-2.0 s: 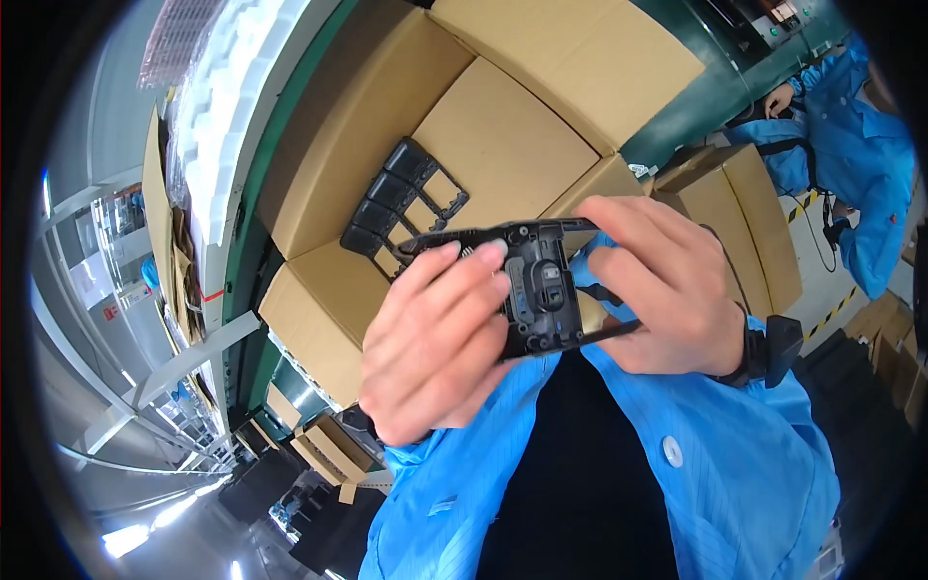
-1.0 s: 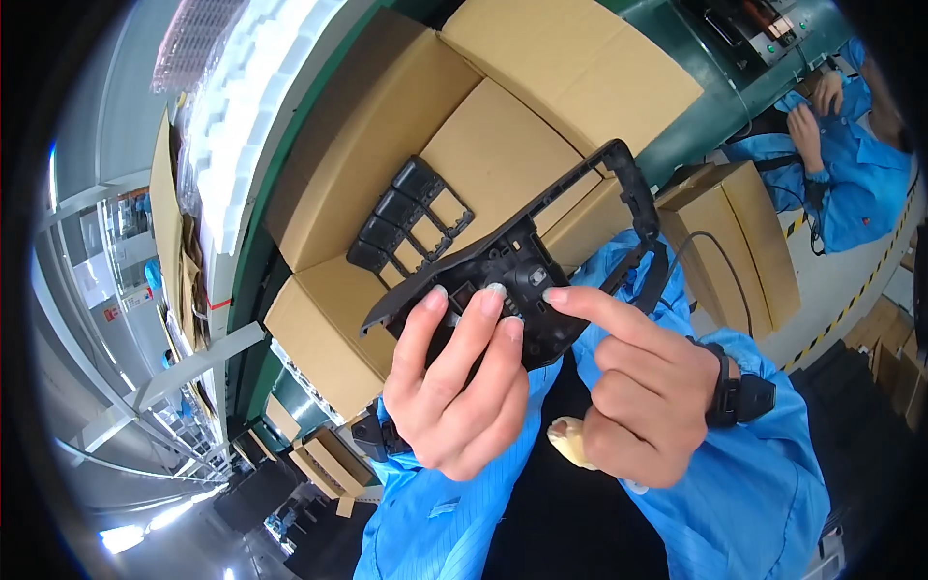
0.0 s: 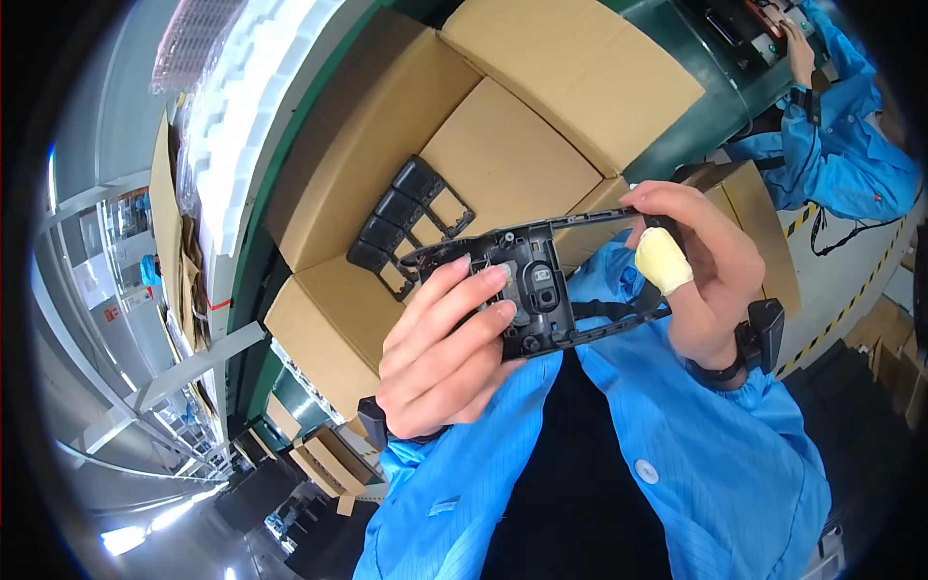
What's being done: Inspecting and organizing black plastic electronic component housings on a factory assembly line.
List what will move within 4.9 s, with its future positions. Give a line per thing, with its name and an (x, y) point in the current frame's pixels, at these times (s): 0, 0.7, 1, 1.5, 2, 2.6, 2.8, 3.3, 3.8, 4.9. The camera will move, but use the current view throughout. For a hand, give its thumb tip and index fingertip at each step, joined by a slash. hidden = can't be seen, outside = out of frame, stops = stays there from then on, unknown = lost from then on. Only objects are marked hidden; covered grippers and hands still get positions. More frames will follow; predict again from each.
black plastic housing: (539, 284) (552, 268) (562, 278) (550, 254) (475, 160) (463, 175) (458, 169) stops
black plastic housing: hidden hidden hidden hidden (699, 91) (699, 91) (692, 71) (716, 136) (670, 218) (493, 320)
left hand: (520, 348)/(491, 339) (538, 323)/(506, 300) (544, 335)/(517, 310) (514, 281)/(475, 225) (447, 151)/(440, 119) (439, 178)/(441, 144) (479, 232)/(478, 209) (496, 260)/(496, 248) (450, 252)/(422, 170) (411, 352)/(425, 326)
right hand: (659, 248)/(645, 199) (645, 278)/(643, 250) (648, 306)/(653, 278) (660, 218)/(620, 240) (678, 205)/(653, 211) (686, 122)/(685, 127) (663, 117)/(663, 113) (673, 174)/(674, 174) (583, 254)/(586, 236) (571, 358)/(547, 340)

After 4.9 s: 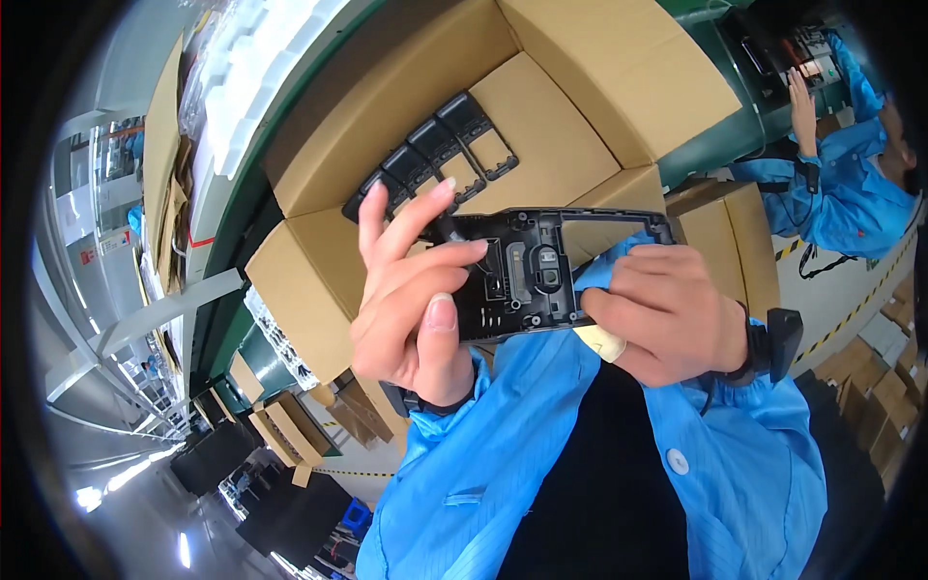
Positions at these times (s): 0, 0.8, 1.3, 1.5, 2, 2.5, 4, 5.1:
black plastic housing: (539, 273) (544, 247) (575, 225) (583, 217) (600, 205) (606, 208) (513, 112) (509, 111)
black plastic housing: hidden hidden hidden hidden hidden hidden (695, 114) (574, 212)
left hand: (455, 293)/(466, 268) (431, 292)/(458, 262) (456, 290)/(481, 254) (465, 287)/(486, 247) (485, 307)/(496, 234) (582, 322)/(508, 236) (471, 97)/(475, 76) (516, 245)/(532, 186)
right hand: (604, 327)/(589, 302) (601, 323)/(593, 290) (616, 313)/(606, 279) (621, 309)/(610, 274) (627, 301)/(622, 266) (635, 294)/(643, 262) (695, 137)/(698, 132) (655, 253)/(664, 255)

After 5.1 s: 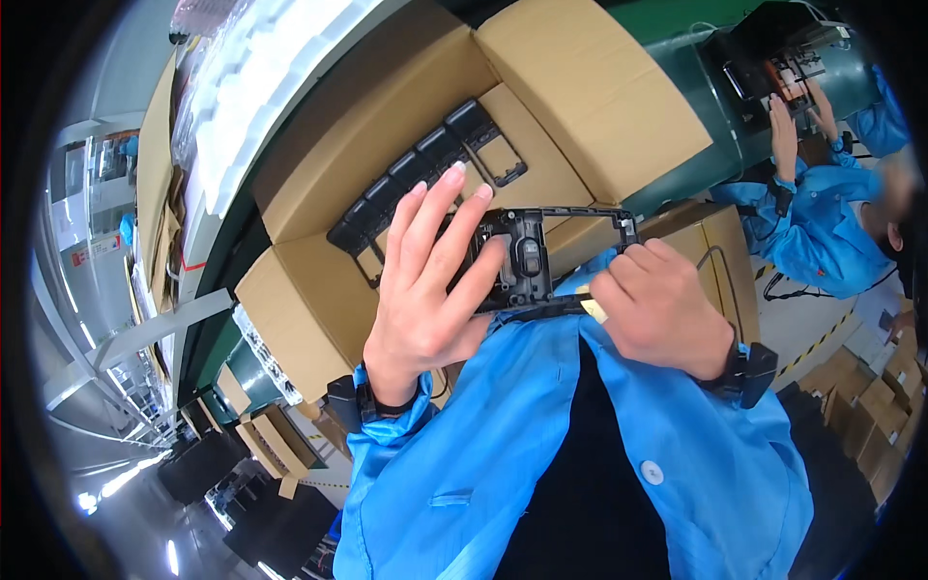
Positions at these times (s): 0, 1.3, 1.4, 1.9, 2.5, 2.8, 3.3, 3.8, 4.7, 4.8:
black plastic housing: (531, 261) (435, 323) (434, 323) (426, 306) (401, 302) (405, 297) (416, 295) (427, 289) (399, 291) (399, 291)
black plastic housing: hidden hidden hidden hidden hidden hidden hidden (716, 134) (695, 196) (728, 167)
left hand: (477, 291)/(490, 241) (466, 329)/(455, 283) (466, 330)/(455, 284) (465, 324)/(448, 281) (403, 298)/(395, 292) (402, 297)/(396, 294) (387, 310)/(383, 306) (399, 294)/(392, 285) (438, 301)/(437, 299) (436, 301)/(434, 297)
right hand: (609, 295)/(617, 299) (583, 325)/(598, 301) (583, 325)/(598, 301) (592, 313)/(589, 293) (613, 260)/(607, 245) (612, 261)/(608, 246) (650, 214)/(645, 212) (647, 175)/(643, 178) (695, 171)/(692, 172) (726, 182)/(722, 183)

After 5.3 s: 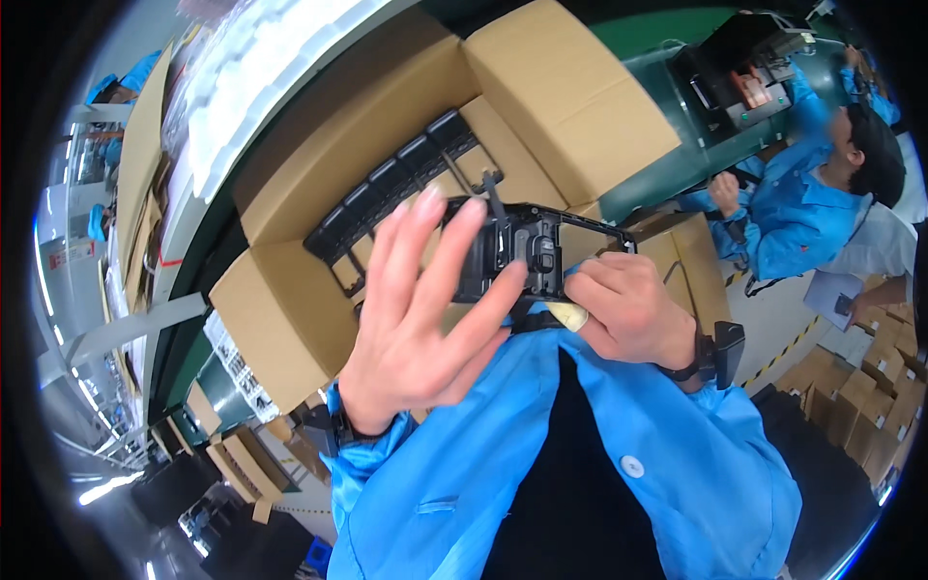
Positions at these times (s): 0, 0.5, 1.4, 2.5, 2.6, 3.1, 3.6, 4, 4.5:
black plastic housing: (531, 254) (513, 280) (504, 251) (498, 244) (500, 245) (502, 251) (459, 234) (467, 250) (393, 308)
left hand: (482, 318)/(497, 268) (453, 304)/(459, 269) (458, 294)/(462, 243) (468, 285)/(468, 241) (471, 285)/(471, 241) (472, 284)/(473, 248) (434, 242)/(430, 237) (444, 238)/(446, 248) (336, 383)/(339, 379)
right hand: (570, 307)/(582, 297) (558, 330)/(568, 324) (549, 311)/(562, 298) (539, 284)/(558, 272) (540, 284)/(558, 272) (535, 284)/(546, 269) (579, 204)/(582, 191) (582, 208)/(583, 198) (585, 193)/(577, 184)

